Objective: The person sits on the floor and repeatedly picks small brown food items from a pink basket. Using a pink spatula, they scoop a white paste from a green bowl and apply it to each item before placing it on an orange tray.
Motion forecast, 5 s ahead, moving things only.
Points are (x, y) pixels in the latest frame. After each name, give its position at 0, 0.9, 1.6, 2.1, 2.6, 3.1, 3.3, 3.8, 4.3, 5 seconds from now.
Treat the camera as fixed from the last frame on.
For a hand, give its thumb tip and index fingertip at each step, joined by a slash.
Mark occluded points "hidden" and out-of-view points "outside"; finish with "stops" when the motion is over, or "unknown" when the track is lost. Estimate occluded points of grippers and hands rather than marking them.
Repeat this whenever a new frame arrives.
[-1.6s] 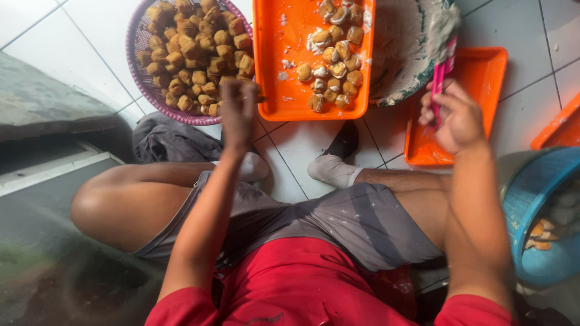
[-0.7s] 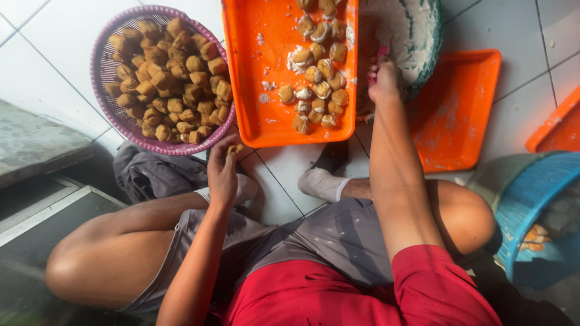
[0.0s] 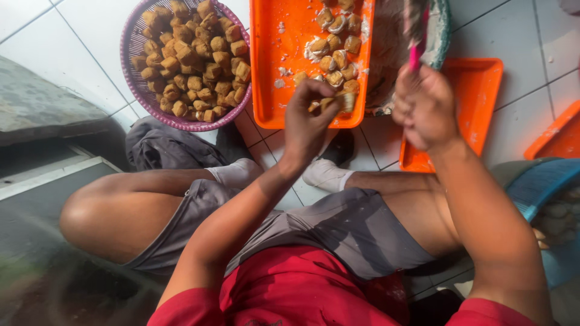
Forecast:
pink spatula: (416, 41) (389, 88) (379, 107) (338, 122) (379, 79) (453, 65) (484, 49) (425, 69) (399, 78) (371, 77)
brown fried tofu piece: (330, 102) (315, 97) (300, 153) (280, 162) (286, 91) (301, 85) (311, 69) stops
left hand: (339, 101)/(329, 98) (330, 88)/(334, 72) (333, 131)/(321, 91) (298, 90)/(297, 71) (293, 95)/(285, 84) (305, 79)/(284, 62) (259, 78)/(243, 55) (219, 104)/(202, 89) (211, 105)/(197, 93) (332, 103)/(327, 91)
right hand: (410, 73)/(408, 78) (399, 121)/(371, 118) (398, 126)/(400, 107) (373, 138)/(372, 118) (400, 118)/(375, 130) (464, 103)/(423, 115) (486, 87)/(463, 82) (399, 87)/(402, 90) (410, 90)/(405, 86) (346, 115)/(348, 109)

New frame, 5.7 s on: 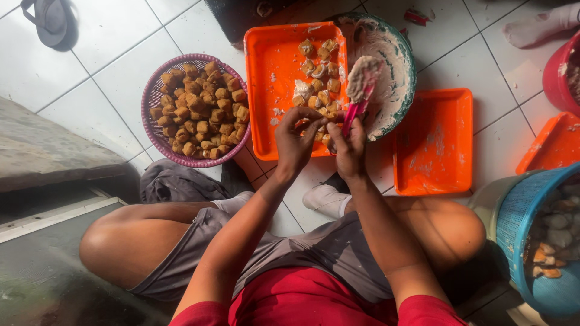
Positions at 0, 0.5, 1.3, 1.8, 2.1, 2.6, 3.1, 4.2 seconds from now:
pink spatula: (359, 96) (367, 87) (334, 99) (332, 111) (322, 105) (386, 91) (393, 93) (366, 71)
brown fried tofu piece: (330, 119) (331, 123) (324, 94) (305, 92) (289, 85) (281, 104) (310, 72) (310, 72)
left hand: (321, 119)/(316, 118) (316, 116)/(316, 104) (320, 113)/(315, 84) (309, 105)/(304, 86) (289, 97)/(281, 82) (287, 105)/(279, 102) (259, 93)/(251, 72) (298, 98)/(294, 89)
right hand: (332, 125)/(336, 117) (342, 124)/(344, 114) (333, 126)/(331, 122) (344, 124)/(348, 111) (341, 121)/(340, 109) (388, 105)/(372, 106) (387, 105)/(387, 102) (356, 99)/(355, 103)

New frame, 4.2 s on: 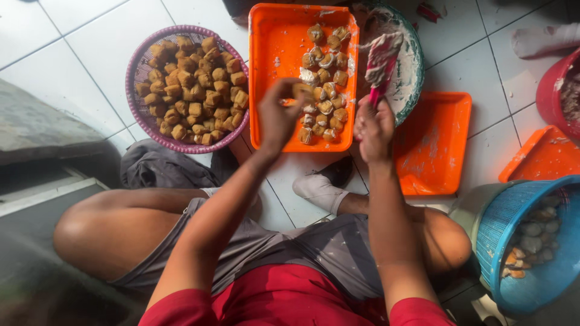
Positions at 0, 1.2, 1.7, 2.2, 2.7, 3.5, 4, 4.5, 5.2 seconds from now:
pink spatula: (381, 72) (383, 95) (395, 54) (332, 100) (340, 117) (334, 135) (375, 115) (425, 98) (389, 84)
brown fried tofu piece: (302, 91) (291, 143) (281, 132) (284, 84) (308, 102) (297, 116) (290, 118) (282, 136) (292, 130)
left hand: (304, 92)/(300, 81) (291, 142)/(291, 137) (284, 124)/(285, 123) (295, 77)/(296, 75) (306, 127)/(288, 81) (301, 122)/(297, 102) (297, 134)/(291, 102) (284, 136)/(285, 109) (211, 107)/(195, 87)
right hand: (366, 101)/(363, 105) (383, 97)/(381, 94) (389, 69)/(386, 63) (341, 118)/(326, 121) (344, 130)/(347, 118) (342, 152)/(341, 138) (374, 136)/(364, 129) (417, 111)/(405, 106) (389, 81)/(386, 80)

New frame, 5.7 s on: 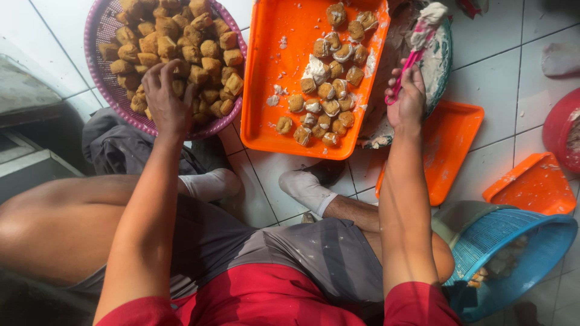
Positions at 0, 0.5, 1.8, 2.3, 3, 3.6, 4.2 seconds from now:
pink spatula: (415, 50) (400, 90) (353, 113) (333, 130) (335, 151) (309, 166) (389, 144)
brown fried tofu piece: hidden hidden (306, 153) (296, 115) (293, 148) (276, 161) (283, 106)
left hand: (193, 88)/(178, 64) (188, 84)/(181, 63) (296, 144)/(302, 135) (296, 125)/(294, 106) (302, 168)/(305, 133) (278, 153)/(283, 141) (291, 113)/(282, 97)
right hand: (408, 68)/(405, 60) (387, 123)/(381, 112) (321, 157)/(330, 141) (337, 157)/(316, 152) (341, 171)/(348, 151) (326, 190)/(330, 168) (383, 168)/(373, 151)

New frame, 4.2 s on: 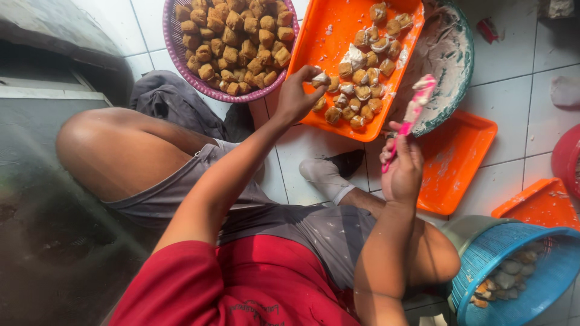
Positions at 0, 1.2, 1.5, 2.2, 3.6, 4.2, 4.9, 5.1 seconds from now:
pink spatula: (410, 116) (414, 107) (437, 77) (408, 84) (383, 111) (375, 116) (361, 126) (347, 130)
brown fried tofu piece: (320, 80) (328, 70) stops
brown fried tofu piece: hidden hidden hidden (361, 100) (362, 92) (347, 92) (352, 100) (347, 89)
left hand: (326, 87)/(320, 73) (240, 61)/(230, 39) (236, 59)/(229, 48) (355, 104)/(350, 94) (350, 113)/(366, 77) (362, 108)/(363, 79) (350, 109)/(362, 81) (351, 112)/(358, 78)
right hand: (402, 136)/(394, 124) (409, 115)/(412, 108) (430, 93)/(430, 85) (368, 115)/(382, 109) (379, 126)/(379, 112) (376, 131)/(385, 119) (358, 139)/(349, 131) (347, 141)/(339, 133)

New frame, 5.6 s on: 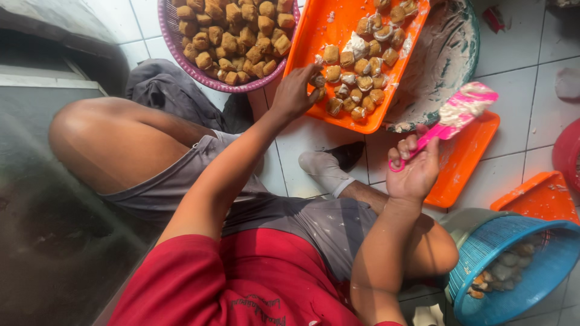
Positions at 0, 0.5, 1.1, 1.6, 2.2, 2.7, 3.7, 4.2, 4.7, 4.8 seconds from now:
pink spatula: (449, 122) (446, 113) (434, 91) (439, 64) (416, 87) (395, 100) (415, 113) (376, 110) (467, 110) (468, 108)
brown fried tofu piece: hidden hidden (230, 49) (295, 57) (369, 102) (383, 90) (381, 84) (372, 88) (314, 89) (307, 89)
left hand: (318, 92)/(318, 70) (243, 69)/(235, 41) (228, 59)/(229, 41) (301, 58)/(300, 58) (370, 96)/(369, 103) (377, 94)/(373, 74) (380, 96)/(388, 76) (365, 101)/(369, 81) (305, 113)/(317, 88) (300, 99)/(308, 79)
right hand: (439, 138)/(421, 127) (438, 122)/(437, 113) (435, 96)/(433, 91) (428, 82)/(424, 89) (385, 112)/(386, 111) (383, 123)/(373, 112) (414, 132)/(425, 121) (377, 132)/(372, 120) (455, 124)/(439, 116) (460, 117)/(450, 108)

